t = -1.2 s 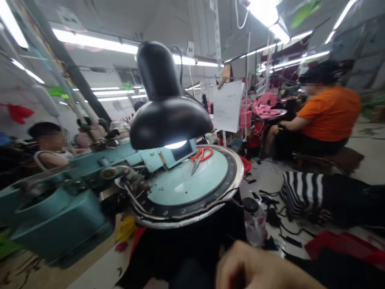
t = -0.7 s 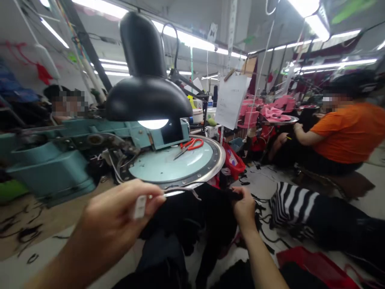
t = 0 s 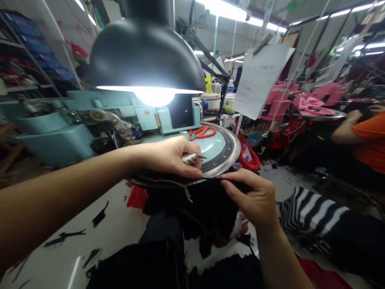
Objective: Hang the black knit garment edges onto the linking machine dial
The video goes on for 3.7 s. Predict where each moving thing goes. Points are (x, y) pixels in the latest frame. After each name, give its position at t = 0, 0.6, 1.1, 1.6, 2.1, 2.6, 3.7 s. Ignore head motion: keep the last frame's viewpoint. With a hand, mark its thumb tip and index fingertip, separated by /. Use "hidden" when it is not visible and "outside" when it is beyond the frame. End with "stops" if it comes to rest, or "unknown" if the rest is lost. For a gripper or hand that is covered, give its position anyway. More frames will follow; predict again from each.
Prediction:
black knit garment: (205, 210) (218, 209) (208, 206) (213, 205) (207, 204) (202, 206) (203, 203)
small white-handled pick tool: (191, 158) (195, 160) (199, 157) (206, 158) (207, 155) (203, 158) (214, 154)
left hand: (200, 179)/(193, 174) (201, 173)/(195, 173) (211, 174)/(198, 172) (209, 170)/(202, 170) (213, 171)/(204, 170) (209, 172)/(203, 172) (219, 166)/(212, 166)
right hand: (223, 183)/(221, 180) (249, 177)/(253, 179) (229, 175)/(230, 176) (245, 172)/(249, 174) (231, 171)/(231, 170) (228, 173)/(230, 174) (230, 168)/(233, 165)

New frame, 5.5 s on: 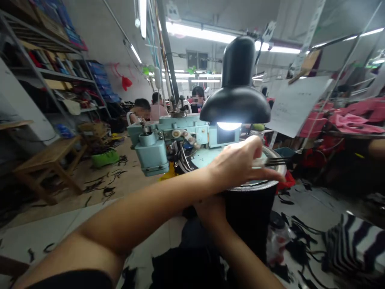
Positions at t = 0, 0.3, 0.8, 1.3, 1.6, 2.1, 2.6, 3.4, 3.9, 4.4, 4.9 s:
black knit garment: (244, 221) (228, 213) (191, 203) (197, 203) (195, 200) (205, 201) (209, 205) (216, 205) (217, 204) (228, 206) (226, 206)
small white-handled pick tool: (259, 162) (168, 196) (184, 183) (192, 185) (191, 186) (196, 186) (196, 187) (203, 192) (206, 194) (218, 196) (209, 192)
left hand: (286, 187)/(257, 168) (168, 197)/(174, 205) (186, 183)/(189, 191) (195, 184)/(196, 196) (193, 187)/(195, 199) (200, 187)/(199, 199) (199, 189)/(200, 201) (206, 194)/(207, 208) (210, 194)/(211, 208) (224, 197)/(223, 214) (213, 193)/(216, 209)
right hand: (196, 201)/(198, 199) (187, 198)/(193, 193) (193, 190)/(190, 186) (200, 193)/(204, 194) (198, 200)/(197, 193) (207, 202)/(210, 204) (225, 207)/(222, 201) (229, 217)/(230, 207) (233, 203)/(231, 199) (239, 195)/(239, 195) (240, 200)/(239, 198)

